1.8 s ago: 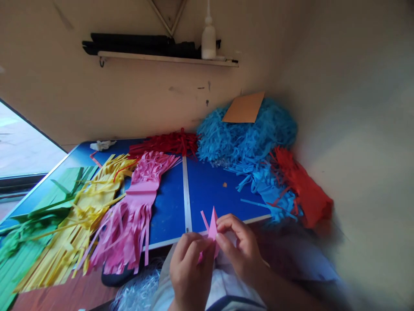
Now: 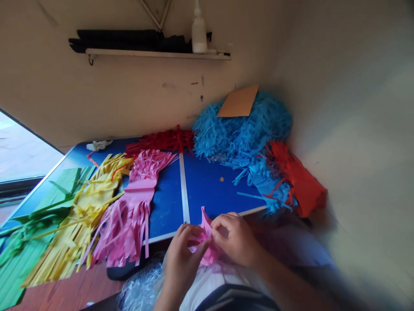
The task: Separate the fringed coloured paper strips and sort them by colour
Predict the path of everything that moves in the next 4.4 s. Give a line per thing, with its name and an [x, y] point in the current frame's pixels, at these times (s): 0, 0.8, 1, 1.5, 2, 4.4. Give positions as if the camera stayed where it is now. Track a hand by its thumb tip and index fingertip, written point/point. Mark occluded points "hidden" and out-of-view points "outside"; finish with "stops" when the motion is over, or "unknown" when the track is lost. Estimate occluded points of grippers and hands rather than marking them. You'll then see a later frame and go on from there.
pink fringed paper sheet: [206, 237] [208, 233] [210, 234] [219, 224] [218, 211] [135, 181]
left hand: [208, 237]/[204, 235] [203, 228]/[204, 227] [205, 224]/[206, 224] [201, 204]/[202, 205] [211, 213]/[219, 216] [129, 192]/[123, 193]
right hand: [215, 229]/[214, 235] [215, 223]/[214, 227] [214, 223]/[212, 217] [225, 196]/[221, 197] [217, 227]/[217, 229] [143, 161]/[146, 160]

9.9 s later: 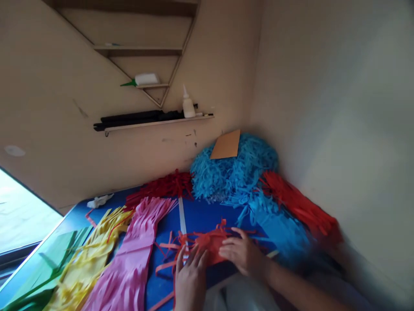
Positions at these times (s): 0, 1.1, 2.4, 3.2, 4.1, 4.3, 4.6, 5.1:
left hand: [200, 259]/[212, 247] [200, 263]/[203, 262] [194, 249]/[197, 255] [200, 259]/[206, 260] [195, 247]/[195, 256] [196, 245]/[194, 259] [196, 248]/[199, 246] [200, 247]/[203, 251]
right hand: [228, 252]/[218, 253] [223, 243]/[223, 239] [216, 237]/[218, 239] [221, 244]/[215, 240] [218, 233]/[222, 237] [217, 233]/[222, 237] [220, 227]/[219, 224] [213, 243]/[215, 242]

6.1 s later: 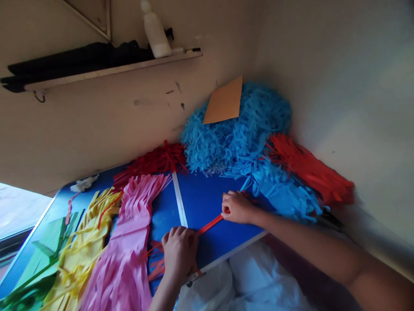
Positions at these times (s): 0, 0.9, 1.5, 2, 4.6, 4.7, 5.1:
red fringed paper sheet: [209, 225] [208, 224] [212, 228] [212, 228] hidden [214, 296] [223, 310]
left hand: [195, 232]/[195, 238] [201, 226]/[205, 228] [197, 237]/[199, 239] [198, 233]/[201, 231] unknown
right hand: [224, 212]/[226, 214] [211, 220]/[213, 218] [225, 219]/[227, 218] [225, 216]/[227, 216] [221, 188]/[217, 188] [219, 225]/[215, 226] [232, 263]/[226, 262]

